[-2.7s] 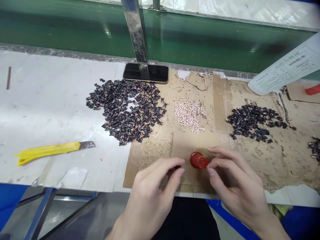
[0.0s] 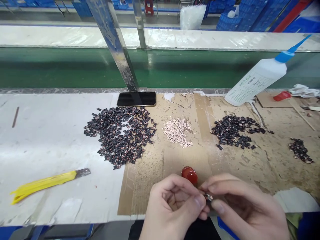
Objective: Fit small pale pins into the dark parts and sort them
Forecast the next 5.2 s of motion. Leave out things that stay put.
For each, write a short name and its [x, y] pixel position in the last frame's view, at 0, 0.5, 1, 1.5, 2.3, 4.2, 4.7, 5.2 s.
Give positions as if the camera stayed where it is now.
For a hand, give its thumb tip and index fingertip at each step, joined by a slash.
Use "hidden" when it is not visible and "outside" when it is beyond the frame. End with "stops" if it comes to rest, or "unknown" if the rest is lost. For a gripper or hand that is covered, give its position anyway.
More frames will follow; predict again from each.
small dark part: [208, 198] [223, 169] [230, 155] hidden hidden hidden hidden hidden
small pale pin: hidden hidden hidden hidden hidden [200, 185] [196, 190] [207, 181]

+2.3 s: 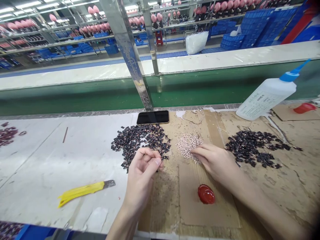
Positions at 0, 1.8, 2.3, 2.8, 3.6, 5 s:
small pale pin: hidden [216, 202] [213, 208] [226, 202] [218, 202] [229, 219]
small dark part: hidden hidden hidden [185, 198] [181, 195] [226, 217]
right hand: [199, 152]/[191, 157] [216, 206]/[212, 206] [216, 209]/[214, 212] [229, 203]/[227, 206] [222, 204]/[221, 205] [231, 223]/[229, 222]

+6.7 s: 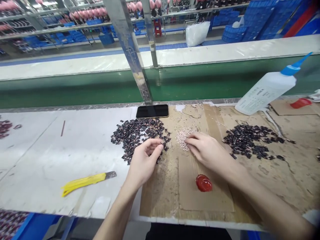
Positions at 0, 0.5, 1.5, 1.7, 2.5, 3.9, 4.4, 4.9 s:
small pale pin: hidden [195, 143] [216, 183] [218, 188] [210, 189] [218, 203] hidden hidden
small dark part: hidden hidden hidden hidden [180, 180] [216, 201] [218, 202] [266, 172]
left hand: [162, 144]/[162, 145] [169, 156]/[173, 154] [206, 184]/[217, 188] [207, 189]/[218, 194] [176, 184]/[181, 179] [219, 199]/[215, 198] [224, 202]/[210, 203] [152, 131]/[151, 124]
right hand: [189, 144]/[185, 148] [197, 144]/[195, 145] [214, 184]/[216, 184] [216, 189]/[218, 193] [217, 192]/[213, 190] [217, 204]/[218, 207] [224, 211]/[221, 206] [271, 180]/[272, 176]

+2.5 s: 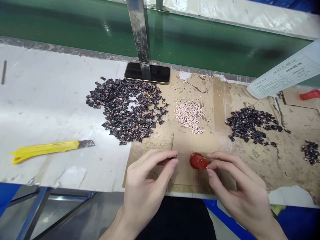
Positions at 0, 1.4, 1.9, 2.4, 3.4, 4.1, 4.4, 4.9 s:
small pale pin: [206, 168] [221, 186] hidden hidden hidden hidden hidden hidden
small dark part: [175, 157] [220, 185] [220, 184] [261, 156] hidden hidden hidden hidden
small pale pin: hidden hidden hidden hidden hidden [222, 148] [230, 162] [223, 168]
small dark part: hidden hidden hidden hidden [162, 130] [202, 152] hidden hidden
left hand: [171, 161]/[178, 157] [228, 184]/[220, 182] [244, 193]/[212, 186] [147, 96]/[146, 87] [165, 129]/[163, 129] [208, 154]/[197, 157] [216, 167]/[234, 167] [217, 169]/[224, 175]
right hand: [212, 171]/[210, 170] [218, 186]/[221, 191] [217, 189]/[217, 187] [263, 164]/[266, 161] [203, 128]/[194, 131] [223, 150]/[223, 144] [227, 163]/[233, 157] [217, 170]/[224, 169]

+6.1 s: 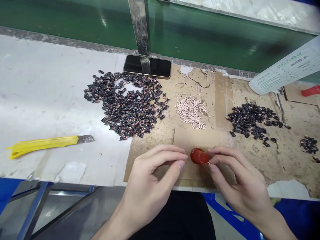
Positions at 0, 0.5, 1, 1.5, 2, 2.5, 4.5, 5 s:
small pale pin: [208, 163] [213, 164] [227, 177] [224, 179] hidden hidden hidden hidden
small dark part: hidden [189, 159] [220, 175] [224, 178] [230, 175] [262, 145] hidden hidden
left hand: [181, 159]/[190, 161] [186, 163]/[193, 162] [222, 174]/[219, 175] [228, 175]/[223, 178] [243, 176]/[224, 177] [159, 105]/[153, 92] unknown
right hand: [213, 167]/[211, 164] [216, 167]/[215, 166] [228, 176]/[232, 181] [223, 181]/[226, 183] unknown

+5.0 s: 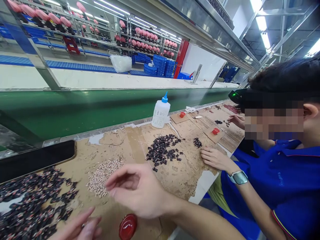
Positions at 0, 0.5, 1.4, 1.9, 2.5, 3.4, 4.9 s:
small pale pin: hidden hidden outside [134, 231] [132, 232] [140, 236] hidden
small dark part: hidden hidden hidden outside outside outside [149, 221]
right hand: [101, 196]/[101, 188] [110, 218]/[113, 210] outside [142, 227]/[134, 232] [141, 224]/[132, 230] [142, 230]/outside [155, 222]/[153, 215]

